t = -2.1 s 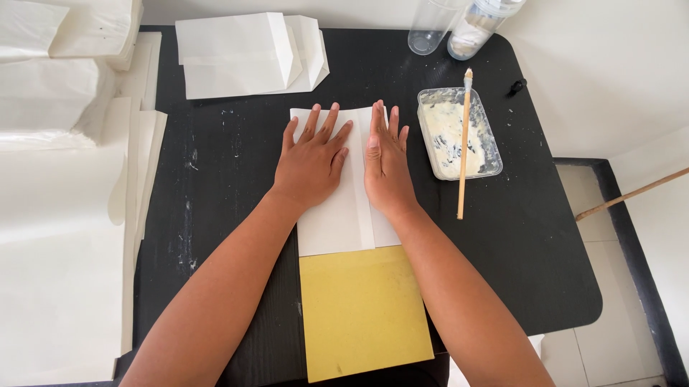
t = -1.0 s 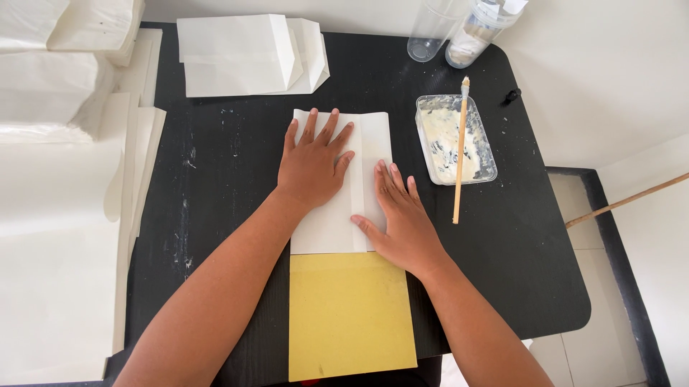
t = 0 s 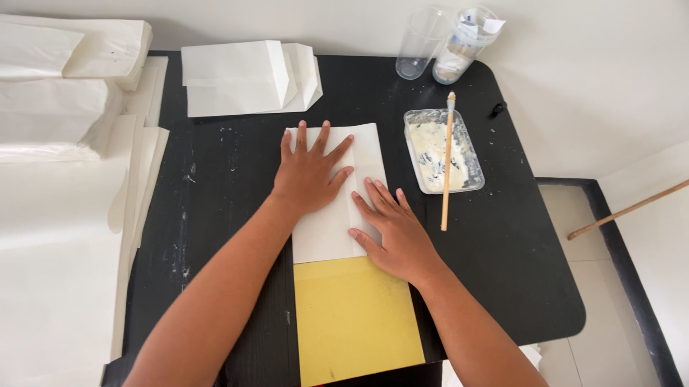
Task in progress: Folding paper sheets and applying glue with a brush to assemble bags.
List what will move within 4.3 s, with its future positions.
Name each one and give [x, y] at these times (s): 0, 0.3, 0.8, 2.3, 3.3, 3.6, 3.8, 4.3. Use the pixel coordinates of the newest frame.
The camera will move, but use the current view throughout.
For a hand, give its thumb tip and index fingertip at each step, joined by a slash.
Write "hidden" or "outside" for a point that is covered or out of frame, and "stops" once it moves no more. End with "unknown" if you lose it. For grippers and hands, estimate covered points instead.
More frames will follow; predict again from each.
white paper sheet: [339, 193] [340, 194] [339, 193] [342, 186] [303, 188] [307, 189] stops
left hand: [352, 168]/[351, 140] [356, 172]/[355, 140] [339, 167]/[334, 133] [336, 261]/[314, 199] [221, 233]/[246, 193] [287, 239]/[310, 218] [325, 255]/[339, 218] [362, 261]/[361, 208]
right hand: [350, 233]/[351, 196] [350, 233]/[351, 197] [350, 233]/[350, 198] [370, 224]/[358, 205] [352, 231]/[355, 194] [351, 233]/[354, 200] [353, 232]/[349, 212] [488, 140]/[479, 114]

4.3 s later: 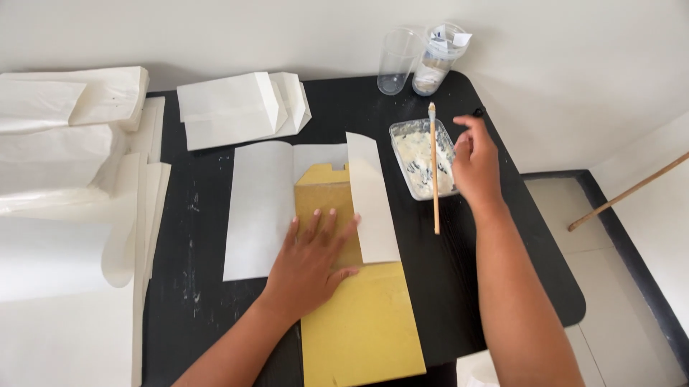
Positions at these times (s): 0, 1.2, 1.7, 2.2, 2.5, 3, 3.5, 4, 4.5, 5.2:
long wooden glue brush: [435, 169] [507, 130] [505, 131] [501, 133] [506, 127] [507, 124] [518, 113] [501, 110] [483, 113] [478, 111]
right hand: [467, 143]/[455, 120] [447, 140]/[452, 142] [440, 144]/[445, 148] [442, 144]/[444, 148] [446, 146]/[447, 149] [441, 147]/[446, 149] [457, 143]/[457, 148] [464, 137]/[463, 140] [446, 144]/[447, 147] [434, 150]/[436, 154]

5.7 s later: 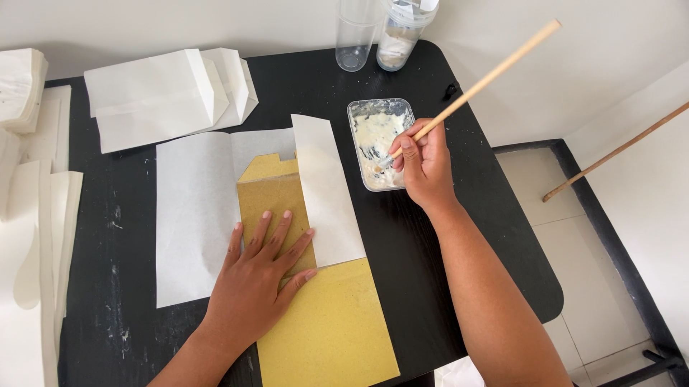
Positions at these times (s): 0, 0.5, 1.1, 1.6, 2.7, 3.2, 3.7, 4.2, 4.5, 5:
long wooden glue brush: [467, 96] [495, 99] [468, 108] [320, 83] [201, 170] [191, 184] [188, 188] [183, 192] [196, 179] [208, 168]
left hand: [311, 275]/[311, 231] [312, 277]/[312, 230] [313, 279]/[309, 231] [225, 241]/[224, 215] [151, 236]/[170, 214] stops
right hand: [403, 137]/[407, 136] [441, 117]/[441, 123] [416, 132]/[420, 122] [290, 104]/[297, 94] [163, 254]/[170, 230] [158, 269]/[160, 249] [156, 272]/[161, 252] [158, 278]/[160, 258] [159, 258]/[163, 241] [163, 242]/[172, 224]

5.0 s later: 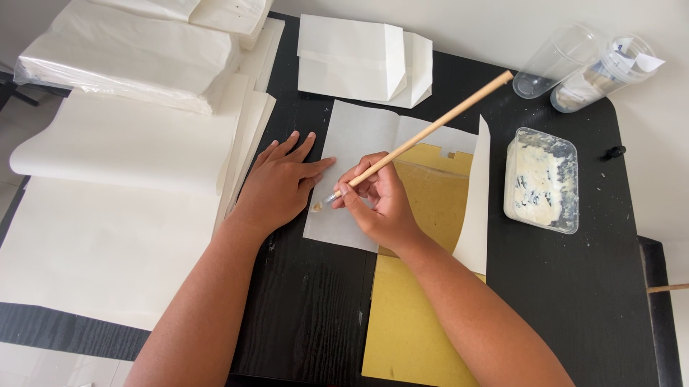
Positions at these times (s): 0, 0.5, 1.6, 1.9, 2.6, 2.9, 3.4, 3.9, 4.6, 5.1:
long wooden glue brush: [412, 142] [427, 137] [423, 119] [406, 129] [392, 129] [388, 137] [423, 122] [401, 120] [410, 123] [372, 150]
left hand: [318, 174]/[332, 162] [316, 175]/[333, 161] [413, 302]/[417, 242] [415, 301]/[411, 245] [414, 303]/[405, 239] [413, 303]/[405, 237] [416, 303]/[404, 233] [416, 304]/[404, 234] [416, 304]/[404, 233] [412, 301]/[398, 230]
right hand: [344, 188]/[358, 176] [360, 181]/[377, 170] [353, 167]/[363, 159] [342, 185]/[350, 173] [337, 185]/[342, 178] [333, 200]/[338, 193] [350, 170]/[357, 161] [344, 182]/[348, 170] [343, 172]/[348, 168] [329, 216]/[332, 215]

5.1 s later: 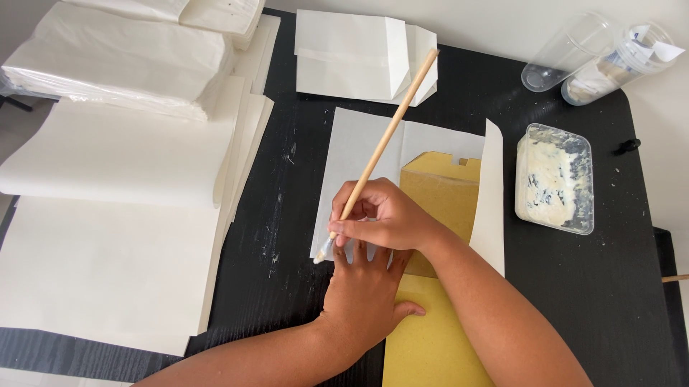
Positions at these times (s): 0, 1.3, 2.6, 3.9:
long wooden glue brush: [377, 156] [427, 141] [467, 151] outside
left hand: [421, 308]/[406, 235] [426, 309]/[413, 239] [424, 310]/[408, 237] [413, 292]/[404, 230]
right hand: [333, 227]/[337, 226] [359, 184]/[363, 180] [364, 175]/[370, 167] [602, 185]/[600, 184]

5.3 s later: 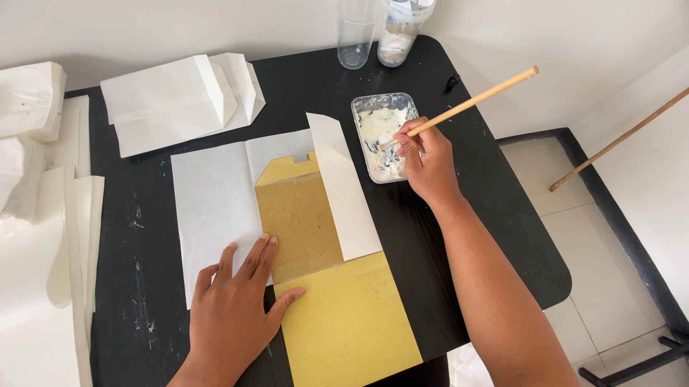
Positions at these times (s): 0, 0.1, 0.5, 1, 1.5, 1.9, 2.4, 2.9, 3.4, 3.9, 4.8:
long wooden glue brush: [459, 109] [464, 100] [466, 89] [468, 80] [456, 98] [218, 94] [203, 121] [206, 113] [213, 114] [210, 115] [208, 108]
right hand: [402, 136]/[399, 139] [404, 134]/[403, 137] [405, 131]/[405, 137] [412, 127]/[412, 127] [366, 159]/[366, 157] [179, 169]/[191, 163] [177, 192]/[177, 186] [175, 188]/[176, 182] [174, 187]/[178, 183] [175, 189]/[180, 183] [172, 178]/[182, 170]

